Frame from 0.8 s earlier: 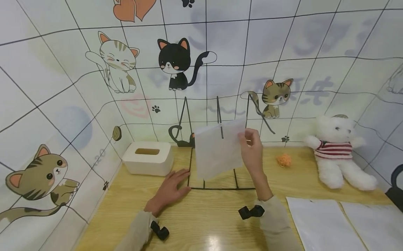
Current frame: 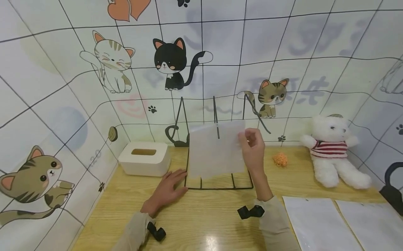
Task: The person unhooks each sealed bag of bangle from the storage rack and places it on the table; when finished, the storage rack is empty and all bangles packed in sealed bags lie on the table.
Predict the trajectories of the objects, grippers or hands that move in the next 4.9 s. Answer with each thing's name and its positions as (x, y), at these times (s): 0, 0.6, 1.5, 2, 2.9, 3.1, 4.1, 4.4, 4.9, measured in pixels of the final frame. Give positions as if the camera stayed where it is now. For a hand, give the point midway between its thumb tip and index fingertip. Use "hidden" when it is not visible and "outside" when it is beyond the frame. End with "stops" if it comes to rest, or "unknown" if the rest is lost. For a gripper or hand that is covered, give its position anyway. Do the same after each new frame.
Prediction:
sealed bag with pale bangle: (217, 150) (218, 151) (220, 154) (221, 155) (223, 155) (224, 156) (225, 158) stops

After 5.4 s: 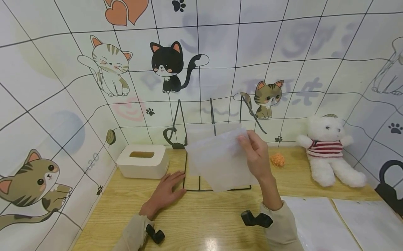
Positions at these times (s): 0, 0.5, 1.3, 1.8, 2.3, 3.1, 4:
sealed bag with pale bangle: (221, 160) (219, 163) (201, 178) (196, 185) (199, 186) (202, 201) (227, 208)
right hand: (242, 138) (240, 140) (216, 153) (205, 156) (212, 156) (208, 161) (239, 174)

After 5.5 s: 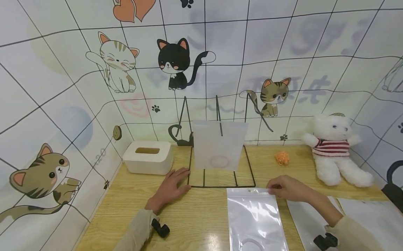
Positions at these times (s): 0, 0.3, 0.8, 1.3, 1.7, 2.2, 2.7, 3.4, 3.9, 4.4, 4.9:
sealed bag with pale bangle: (256, 222) (262, 222) (266, 222) (268, 222) (267, 222) (265, 225) stops
right hand: (270, 193) (275, 194) (280, 196) (279, 195) (278, 195) (276, 189) (264, 168) (252, 136) (243, 131) (236, 133) (238, 136)

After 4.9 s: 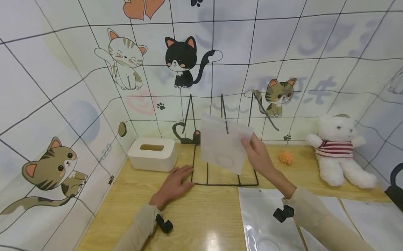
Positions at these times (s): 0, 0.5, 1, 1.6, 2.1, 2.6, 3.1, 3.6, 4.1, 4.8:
sealed bag with pink bangle: (225, 145) (225, 146) (226, 147) (229, 155) (231, 167) (214, 197) (208, 203) (213, 213) (216, 217) (216, 222)
right hand: (243, 135) (244, 138) (246, 141) (251, 147) (251, 154) (236, 181) (229, 181) (236, 193) (239, 198) (241, 204)

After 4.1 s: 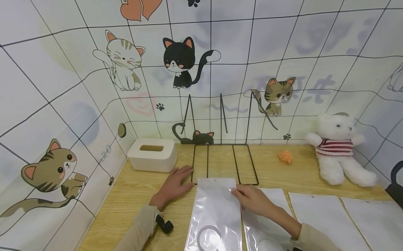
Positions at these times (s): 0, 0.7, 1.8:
right hand: (238, 197) (241, 204) (239, 189)

